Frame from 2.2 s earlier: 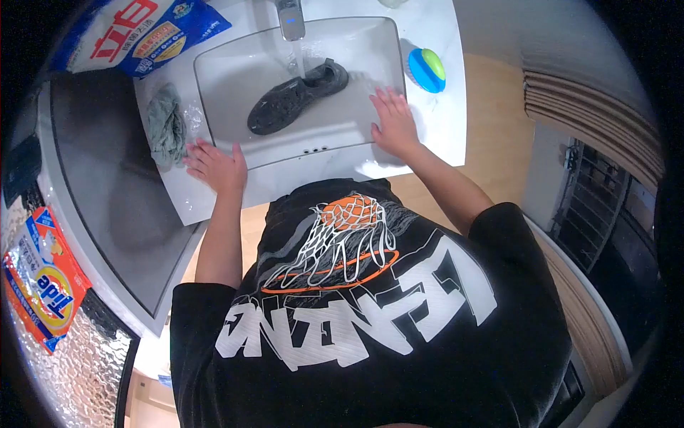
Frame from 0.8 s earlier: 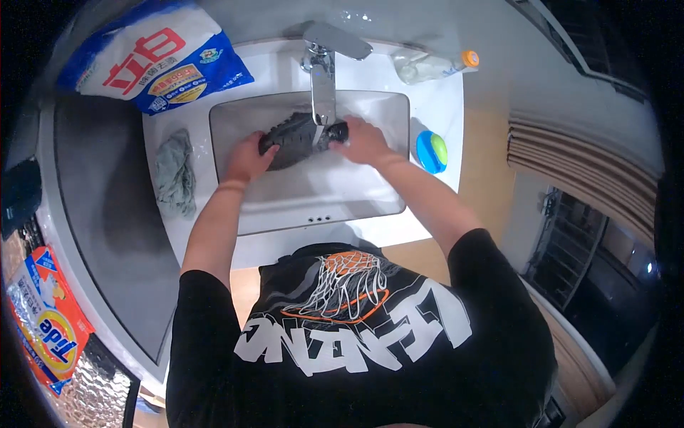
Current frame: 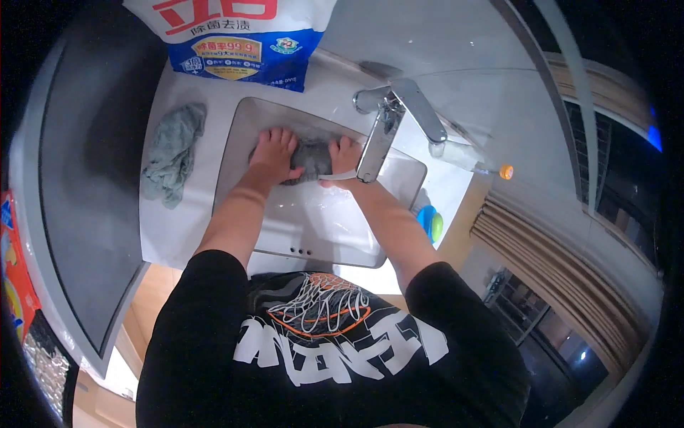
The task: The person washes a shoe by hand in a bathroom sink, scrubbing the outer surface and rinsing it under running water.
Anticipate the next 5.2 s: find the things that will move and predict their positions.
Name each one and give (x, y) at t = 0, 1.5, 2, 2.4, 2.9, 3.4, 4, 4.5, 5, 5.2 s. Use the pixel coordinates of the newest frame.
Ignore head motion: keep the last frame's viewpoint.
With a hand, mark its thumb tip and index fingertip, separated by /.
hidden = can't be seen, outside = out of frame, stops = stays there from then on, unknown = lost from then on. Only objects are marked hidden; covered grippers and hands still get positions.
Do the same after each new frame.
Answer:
dark gray shoe: (310, 159) (322, 164) (317, 160) (325, 167) (321, 160) (319, 161) (318, 161) (332, 177) (322, 153) (321, 152)
left hand: (301, 170)/(289, 134) (301, 188)/(319, 147) (300, 185)/(315, 143) (309, 191)/(320, 149) (308, 189)/(316, 145) (301, 181)/(317, 138) (302, 178)/(315, 137) (319, 157)/(308, 138) (309, 164)/(306, 131) (313, 167)/(309, 133)
right hand: (326, 182)/(335, 141) (333, 187)/(335, 154) (330, 177)/(332, 150) (341, 188)/(343, 163) (336, 176)/(338, 152) (336, 183)/(339, 155) (329, 175)/(337, 150) (341, 172)/(354, 156) (331, 176)/(334, 147) (320, 186)/(330, 151)

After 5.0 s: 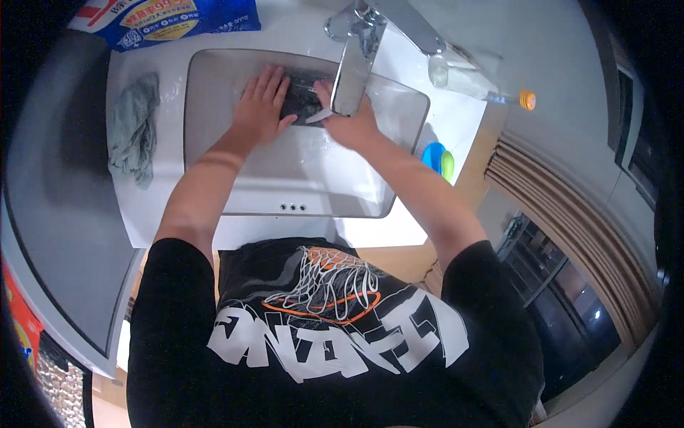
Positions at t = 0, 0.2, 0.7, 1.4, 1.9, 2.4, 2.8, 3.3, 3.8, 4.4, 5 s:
dark gray shoe: (302, 98) (302, 98) (309, 98) (306, 109) (290, 107) (281, 108) (280, 112) (297, 111) (307, 115) (311, 112) (374, 135)
left hand: (291, 113)/(282, 79) (297, 116)/(286, 80) (299, 112)/(284, 82) (296, 114)/(281, 114) (280, 113)/(260, 123) (279, 116)/(262, 125) (269, 116)/(251, 120) (274, 109)/(254, 114) (286, 106)/(262, 111) (286, 107)/(265, 110) (320, 129)/(319, 121)
right hand: (317, 122)/(316, 90) (308, 135)/(313, 95) (334, 117)/(354, 95) (347, 101)/(350, 104) (337, 99)/(337, 96) (321, 102)/(322, 105) (339, 101)/(318, 108) (348, 104)/(324, 107) (352, 106)/(320, 114) (354, 107)/(332, 112) (423, 145)/(403, 154)

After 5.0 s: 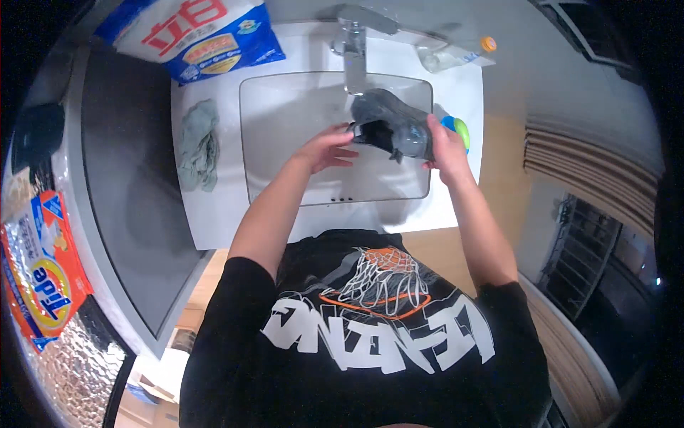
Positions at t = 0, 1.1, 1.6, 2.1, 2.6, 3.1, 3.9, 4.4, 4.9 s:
dark gray shoe: (393, 124) (361, 126) (318, 131) (328, 138) (326, 124) (339, 133) (353, 137) (344, 139) (347, 134)
left hand: (349, 129)/(350, 129) (319, 85)/(345, 90) (300, 129)/(273, 115) (295, 160)/(283, 137) (311, 148)/(290, 126) (328, 170)/(304, 140) (319, 161)/(309, 119) (307, 163)/(298, 116) (295, 137)/(281, 122)
right hand: (430, 115)/(421, 133) (388, 168)/(404, 124) (363, 145)/(354, 118) (353, 138)/(366, 131) (353, 125)/(365, 109) (360, 142)/(364, 107) (371, 152)/(387, 119) (366, 155)/(384, 123) (380, 159)/(402, 127)

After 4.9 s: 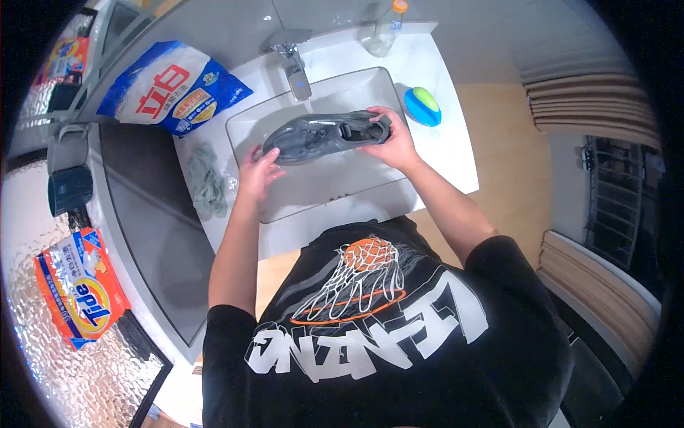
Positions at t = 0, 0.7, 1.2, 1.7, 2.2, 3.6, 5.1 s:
dark gray shoe: (324, 136) (325, 138) (313, 141) (280, 143) (290, 155) (310, 165) (336, 154)
left hand: (279, 151)/(269, 143) (299, 147)/(286, 135) (284, 152)/(275, 141) (270, 150)/(256, 145) (309, 168)/(298, 145) (276, 179)/(276, 177) (330, 180)/(308, 156)
right hand: (360, 149)/(369, 114) (358, 156)/(372, 121) (350, 157)/(370, 122) (291, 178)/(301, 154) (271, 167)/(261, 167) (349, 170)/(338, 145) (359, 165)/(353, 134)

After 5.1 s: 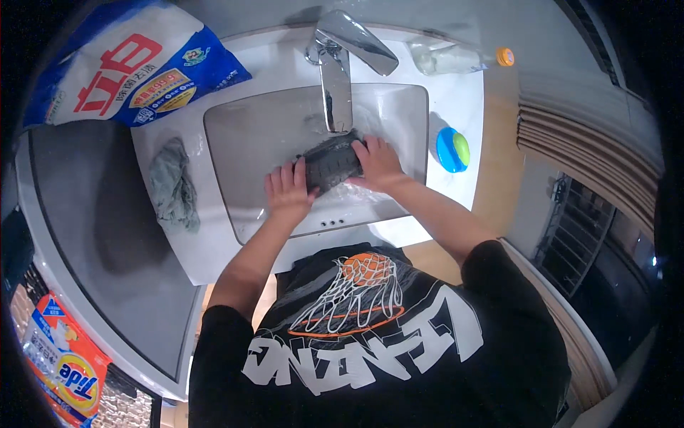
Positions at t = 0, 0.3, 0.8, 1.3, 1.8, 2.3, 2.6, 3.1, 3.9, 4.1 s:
dark gray shoe: (330, 164) (323, 163) (340, 178) (341, 195) (341, 200) (353, 195) (332, 203) (304, 211) (247, 235) (241, 231)
left hand: (317, 191)/(298, 161) (309, 181)/(293, 149) (313, 203)/(305, 178) (323, 218)/(298, 182) (325, 211)/(308, 181) (333, 208)/(330, 197) (320, 210)/(319, 197) (291, 213)/(284, 197) (236, 247)/(231, 252) (228, 231)/(223, 235)
right hand: (354, 180)/(356, 146) (348, 173)/(345, 136) (361, 190)/(367, 152) (359, 203)/(367, 177) (363, 200)/(362, 179) (368, 210)/(375, 180) (362, 200)/(365, 183) (347, 200)/(340, 183) (321, 137)/(321, 129) (320, 153)/(326, 141)

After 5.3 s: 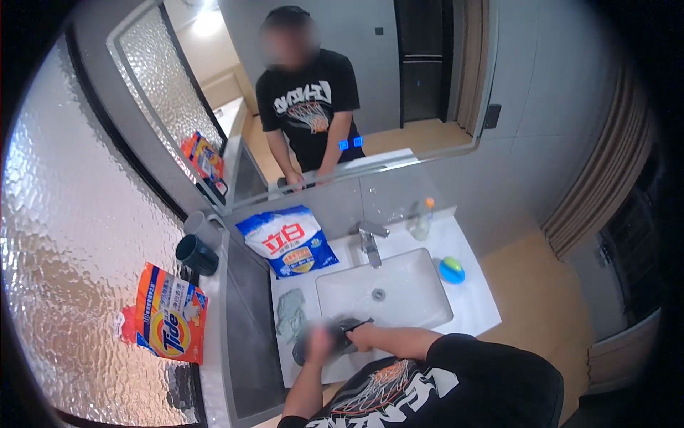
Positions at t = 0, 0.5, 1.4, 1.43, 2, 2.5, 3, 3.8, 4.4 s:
dark gray shoe: (336, 338) (322, 341) (333, 338) (334, 337) (327, 340) (329, 337) (354, 303) (387, 300) (317, 302)
left hand: (328, 334)/(325, 330) (318, 337)/(316, 332) (332, 333)/(330, 327) (333, 333)/(332, 327) (338, 344)/(329, 332) (320, 364)/(305, 339) (356, 330)/(354, 284) (394, 307)/(415, 274) (317, 314)/(285, 284)
right hand: (361, 346)/(350, 337) (350, 350)/(346, 342) (357, 350)/(352, 342) (357, 350)/(353, 343) (337, 351)/(336, 341) (343, 341)/(344, 333) (342, 319)/(342, 304) (355, 287)/(341, 275) (341, 319)/(346, 304)

